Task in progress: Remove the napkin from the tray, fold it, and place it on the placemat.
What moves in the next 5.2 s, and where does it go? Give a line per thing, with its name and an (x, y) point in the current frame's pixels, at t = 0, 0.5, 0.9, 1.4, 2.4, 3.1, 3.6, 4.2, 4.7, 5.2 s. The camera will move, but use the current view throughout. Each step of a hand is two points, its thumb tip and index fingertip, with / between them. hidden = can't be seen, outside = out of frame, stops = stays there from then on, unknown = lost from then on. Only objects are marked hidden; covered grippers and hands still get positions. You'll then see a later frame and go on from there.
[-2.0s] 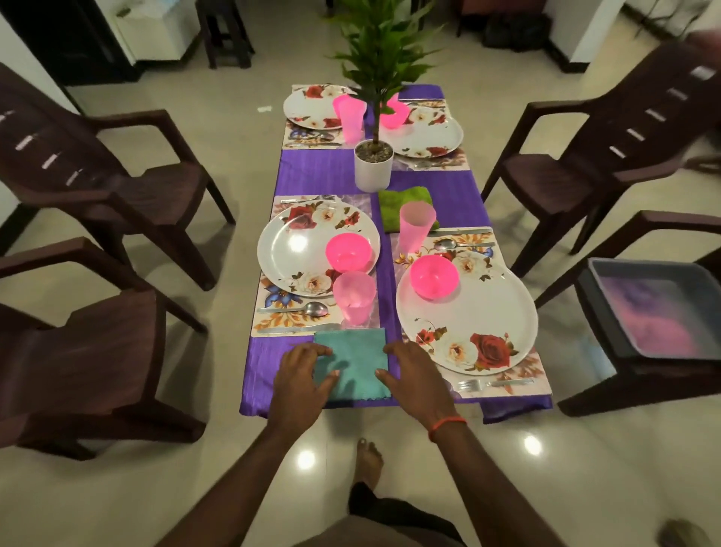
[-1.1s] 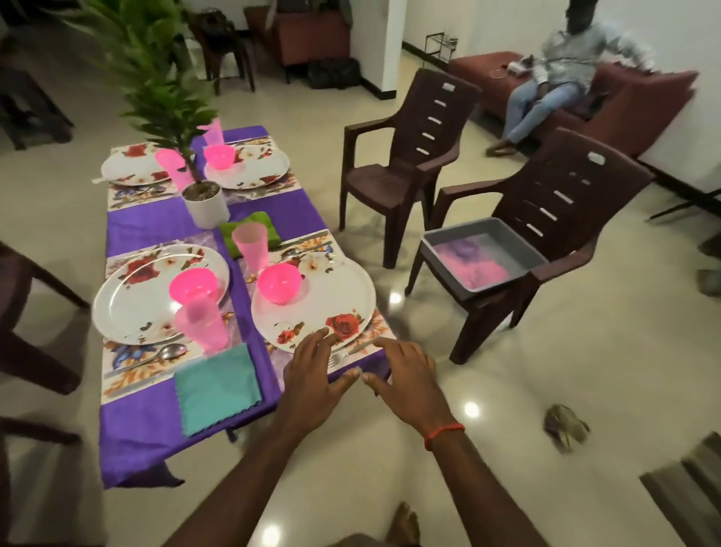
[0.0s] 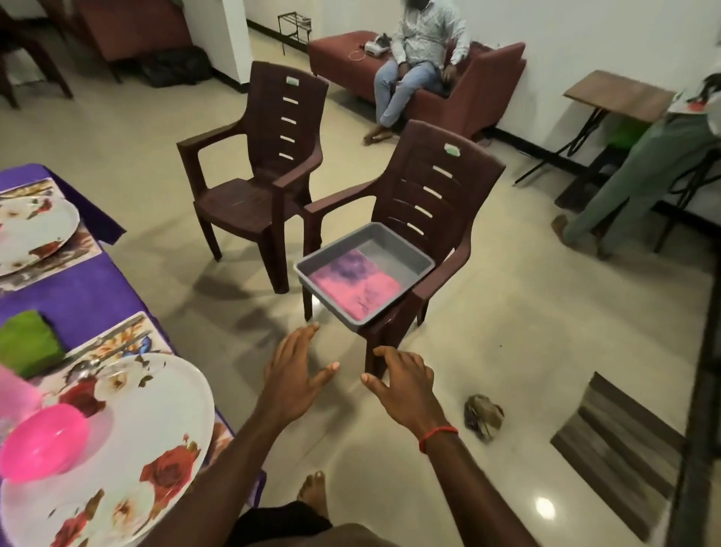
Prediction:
pink and purple napkin: (354, 283) (354, 283) (354, 283) (354, 283) (354, 283) (358, 284) (357, 284) (359, 242) (358, 208) (347, 179)
left hand: (335, 361)/(313, 322) (335, 306)/(312, 278) (352, 285)/(331, 264) (360, 276)/(347, 257) (340, 262)/(343, 258) (344, 274)/(347, 271) (337, 273)/(344, 272) (337, 242)/(344, 237) (341, 203)/(330, 205) (306, 187)/(305, 182)
right hand: (364, 371)/(375, 350) (369, 327)/(381, 312) (392, 286)/(398, 278) (390, 274)/(395, 272) (362, 274)/(367, 276) (369, 294)/(371, 293) (371, 294)/(371, 293) (376, 242)/(378, 246) (377, 205)/(384, 207) (382, 172)/(379, 170)

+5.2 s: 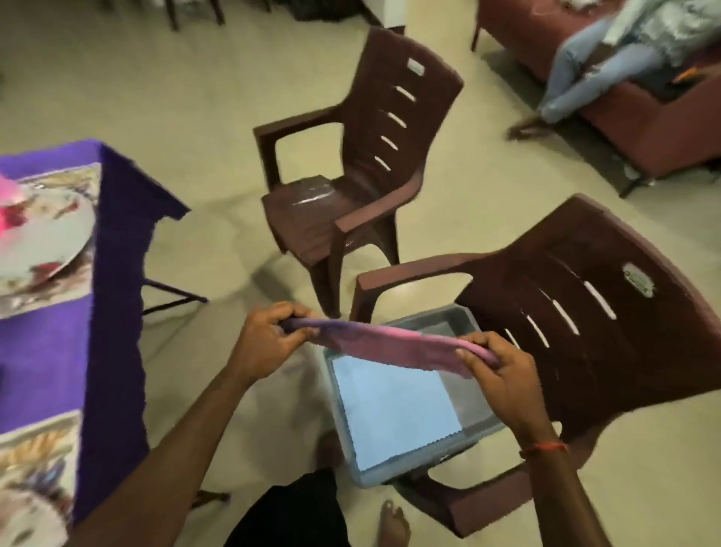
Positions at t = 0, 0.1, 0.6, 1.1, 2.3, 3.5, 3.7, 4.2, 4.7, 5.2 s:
pink and purple napkin: (389, 344) (382, 359) (296, 476) outside hidden hidden hidden hidden hidden hidden
left hand: (318, 328)/(317, 323) (300, 343)/(300, 333) (165, 499)/(178, 480) outside unknown
right hand: (458, 354)/(455, 346) (457, 355)/(449, 346) (366, 393)/(366, 392) outside unknown

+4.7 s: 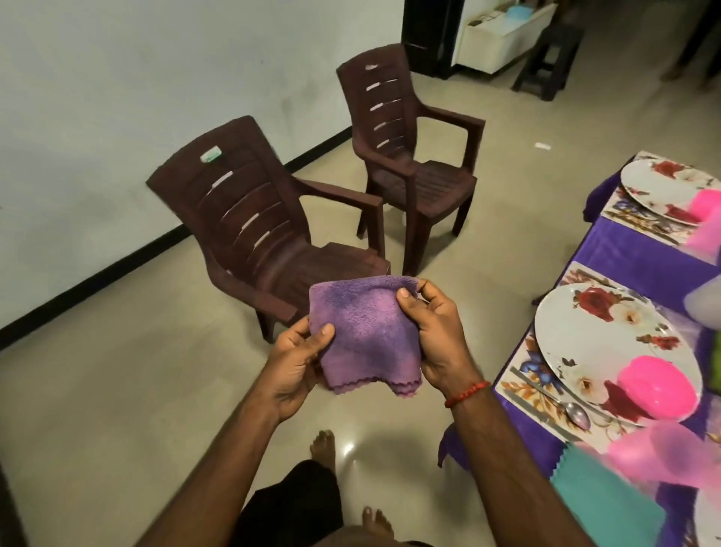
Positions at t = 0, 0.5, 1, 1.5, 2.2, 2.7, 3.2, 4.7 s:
pink and purple napkin: (366, 334) (375, 226) (434, 191) (532, 155) (597, 137) (612, 149) (659, 177) (713, 227)
left hand: (340, 327)/(342, 316) (358, 233)/(363, 237) (421, 208)/(424, 211) (514, 172)/(506, 186) (569, 166)/(573, 173) (580, 181)/(586, 185) (625, 196)/(628, 200) (670, 214)/(674, 214)
right hand: (398, 291)/(394, 281) (428, 225)/(428, 217) (473, 211)/(483, 207) (546, 189)/(563, 181) (620, 178)/(624, 183) (636, 205)/(653, 193) (668, 236)/(673, 226) (673, 244)/(697, 255)

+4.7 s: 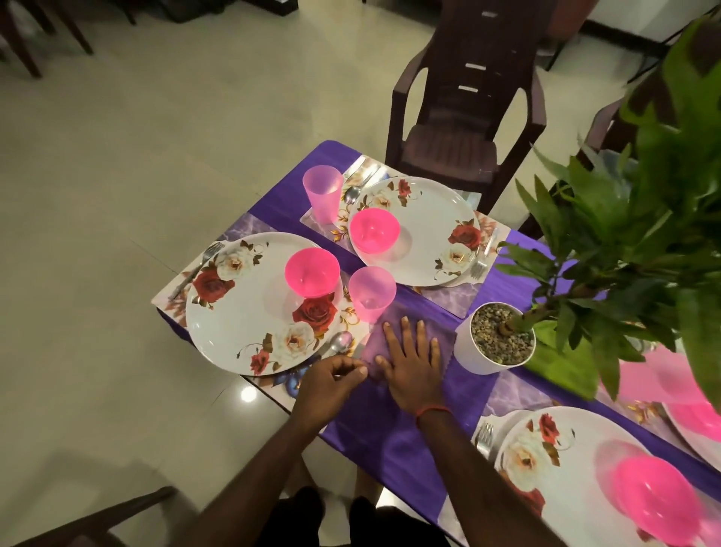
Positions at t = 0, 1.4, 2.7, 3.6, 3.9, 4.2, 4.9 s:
pink and purple napkin: (408, 341) (417, 352) stops
left hand: (363, 369)/(366, 367) (131, 406)/(117, 361) outside outside (47, 113)/(57, 84) (80, 83)/(91, 57) (161, 31)/(179, 11)
right hand: (383, 353)/(391, 324) (128, 403)/(149, 337) (11, 249)/(37, 213) (7, 138)/(43, 113) (57, 102)/(93, 86) (89, 74)/(124, 63) (168, 33)/(198, 20)

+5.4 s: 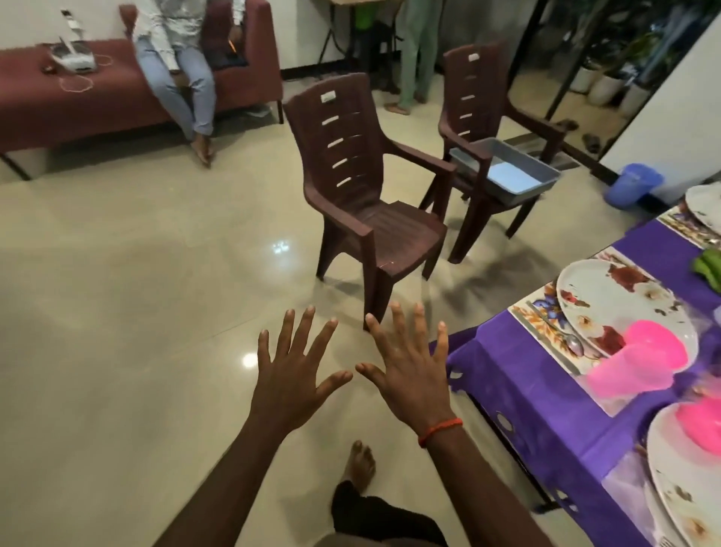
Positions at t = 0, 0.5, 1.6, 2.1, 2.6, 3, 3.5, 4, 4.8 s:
left hand: (348, 371)/(330, 322) (375, 289)/(369, 253) (454, 192)/(463, 170) (502, 165)/(510, 150) (517, 152)/(526, 136) (543, 134)/(546, 118) (535, 132)/(542, 114) (534, 142)/(533, 128) (510, 175)/(501, 172)
right hand: (357, 362)/(374, 316) (390, 282)/(410, 252) (466, 189)/(491, 179) (514, 160)/(536, 151) (538, 146)/(548, 144) (554, 131)/(562, 119) (553, 126)/(560, 114) (542, 141)/(551, 129) (525, 170)/(523, 167)

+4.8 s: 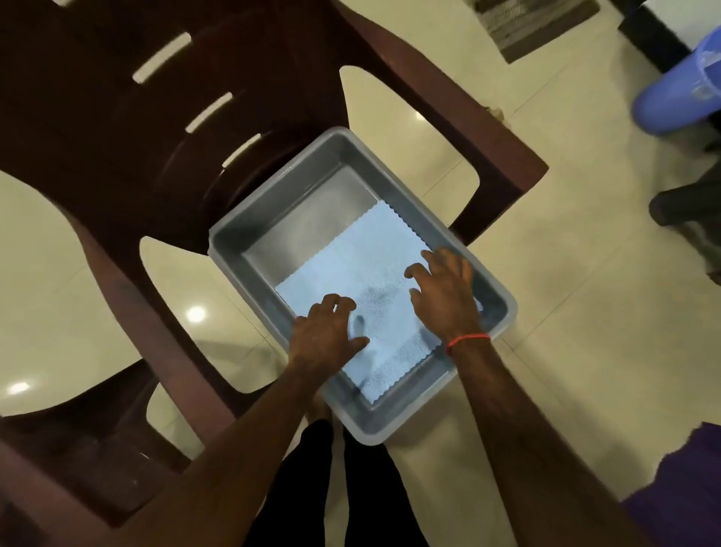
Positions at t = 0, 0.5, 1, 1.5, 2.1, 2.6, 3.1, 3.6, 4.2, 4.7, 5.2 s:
light blue napkin: (374, 299) (374, 299) (377, 297) (376, 292) (418, 298) hidden hidden hidden hidden hidden hidden
left hand: (369, 339)/(352, 306) (360, 316)/(340, 304) (351, 312)/(349, 314) (342, 312)/(340, 313) (298, 263)/(301, 258) unknown
right hand: (419, 290)/(413, 277) (408, 292)/(400, 273) (404, 286)/(403, 279) (415, 275)/(412, 275) (503, 305)/(507, 305) unknown

